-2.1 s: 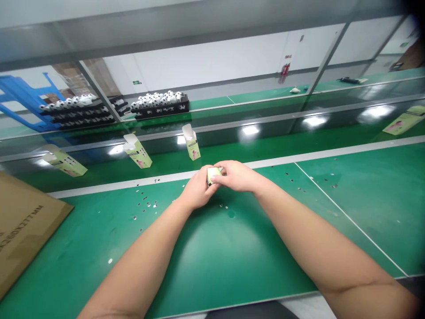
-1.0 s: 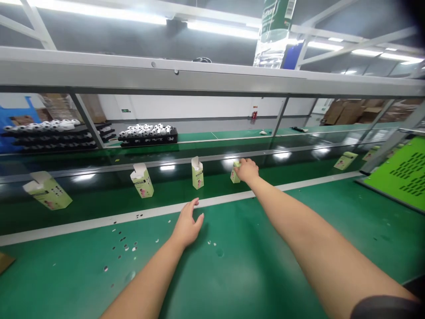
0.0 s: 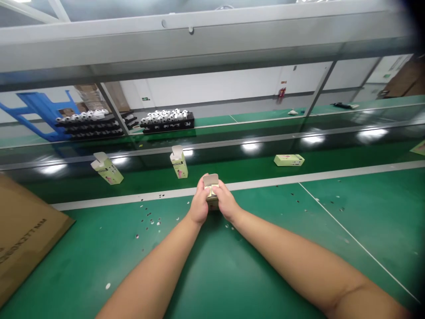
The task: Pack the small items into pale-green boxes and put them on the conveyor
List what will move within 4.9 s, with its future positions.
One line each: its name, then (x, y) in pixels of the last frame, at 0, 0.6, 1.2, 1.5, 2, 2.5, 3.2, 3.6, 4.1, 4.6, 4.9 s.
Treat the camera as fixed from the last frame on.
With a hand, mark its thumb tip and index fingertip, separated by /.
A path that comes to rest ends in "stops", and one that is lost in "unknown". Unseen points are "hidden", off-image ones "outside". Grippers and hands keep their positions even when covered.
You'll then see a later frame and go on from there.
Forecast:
pale-green product box: (212, 192) (223, 207) (212, 213) (206, 218) (263, 158) (294, 158) stops
pale-green product box: (179, 163) (179, 163) (179, 163) (179, 163) (179, 163) (216, 158) (208, 193) (212, 198) (217, 199) (210, 204) (204, 206)
left hand: (209, 186)/(210, 175) (213, 190)/(213, 188) (207, 188)/(211, 187) (207, 188)/(209, 187) (217, 193)/(215, 184) (210, 190)/(210, 184) (207, 184)/(202, 175) (202, 190)/(207, 188) (205, 186)/(210, 185) (202, 186)/(208, 186) (203, 187)/(206, 185)
right hand: (213, 185)/(209, 181) (218, 189)/(215, 186) (218, 201)/(212, 187) (216, 205)/(208, 193) (258, 158)/(258, 147) (213, 161)/(219, 151) (209, 186)/(210, 179) (212, 191)/(210, 185) (210, 187)/(212, 188) stops

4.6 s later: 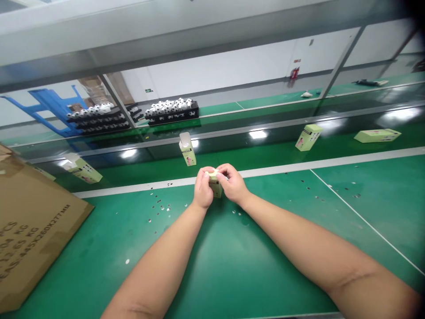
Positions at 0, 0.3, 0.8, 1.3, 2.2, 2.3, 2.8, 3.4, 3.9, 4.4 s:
pale-green product box: (215, 183) (204, 187) (211, 172) (280, 137) stops
pale-green product box: (188, 150) (188, 150) (188, 150) (188, 150) (212, 178) (213, 181) (217, 183) (212, 178) (247, 141) (237, 145)
left hand: (207, 173)/(214, 173) (209, 175)/(212, 173) (207, 174)/(205, 165) (211, 174)/(210, 168) (213, 174)/(209, 164) (209, 174)/(208, 169) (210, 173)/(212, 174) (208, 175)/(210, 170) (219, 179)/(219, 173) (184, 165)/(177, 160)
right hand: (217, 174)/(218, 175) (215, 175)/(217, 174) (226, 167)/(227, 157) (222, 147)/(229, 131) (215, 174)/(213, 168) (220, 173)/(218, 170) (218, 174)/(218, 174) (218, 182)/(216, 173) (249, 148)/(247, 146) (246, 151)/(248, 143)

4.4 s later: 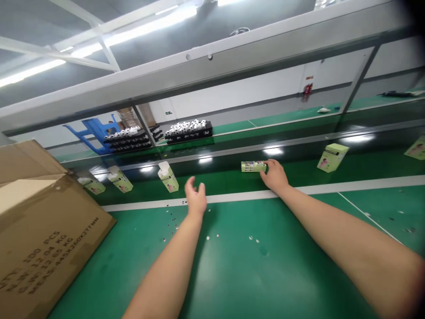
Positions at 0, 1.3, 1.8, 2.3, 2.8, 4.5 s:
pale-green product box: (253, 166) (283, 158) (402, 156) stops
pale-green product box: (168, 177) hidden (247, 211) (249, 210) (240, 201) (343, 160)
pale-green product box: (120, 180) (120, 180) (120, 180) (120, 180) (120, 180) (255, 197)
right hand: (262, 171)/(264, 163) (270, 168)/(276, 158) (239, 192)/(238, 191) (238, 192)/(233, 191) (240, 199)/(234, 183) (242, 184)/(235, 185)

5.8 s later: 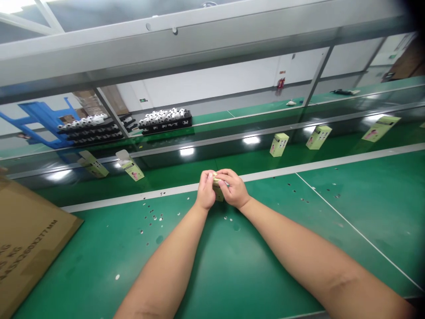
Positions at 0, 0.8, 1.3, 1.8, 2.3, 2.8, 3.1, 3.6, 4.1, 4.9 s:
pale-green product box: (218, 188) (220, 155) (230, 153) (273, 151) stops
pale-green product box: (131, 166) (131, 166) (131, 166) (154, 158) (209, 183) (211, 195) (216, 195) (213, 192) (202, 193) (213, 161)
left hand: (211, 175)/(215, 176) (219, 181)/(213, 172) (205, 174)/(201, 167) (158, 156)/(157, 157) (203, 179)/(213, 176) (203, 181)/(210, 180) (209, 179)/(212, 179) (206, 179)/(209, 179) (207, 178)/(209, 179) (215, 186)/(214, 176)
right hand: (220, 182)/(214, 177) (228, 160)/(229, 145) (234, 165)/(245, 148) (224, 185)/(221, 170) (213, 176)/(208, 176) (217, 184)/(212, 180) (216, 180)/(212, 178) (215, 188)/(209, 182) (217, 189)/(209, 181) (216, 165)/(218, 158)

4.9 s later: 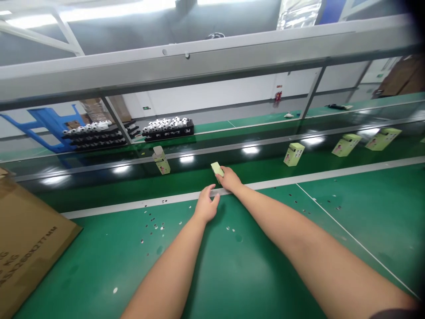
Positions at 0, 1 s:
pale-green product box: (217, 171) (208, 180)
right hand: (218, 173)/(220, 167) (210, 184)/(213, 182)

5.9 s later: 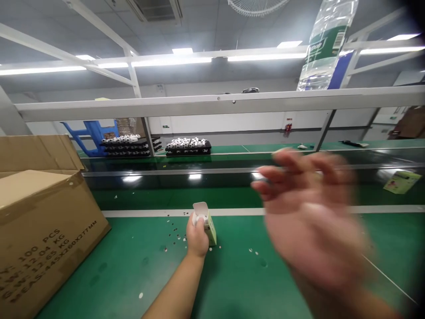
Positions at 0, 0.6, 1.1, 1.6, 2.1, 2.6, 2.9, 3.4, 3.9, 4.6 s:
right hand: (276, 205)/(272, 169) (209, 217)/(204, 208) (216, 222)/(211, 217) (211, 219)/(209, 220) stops

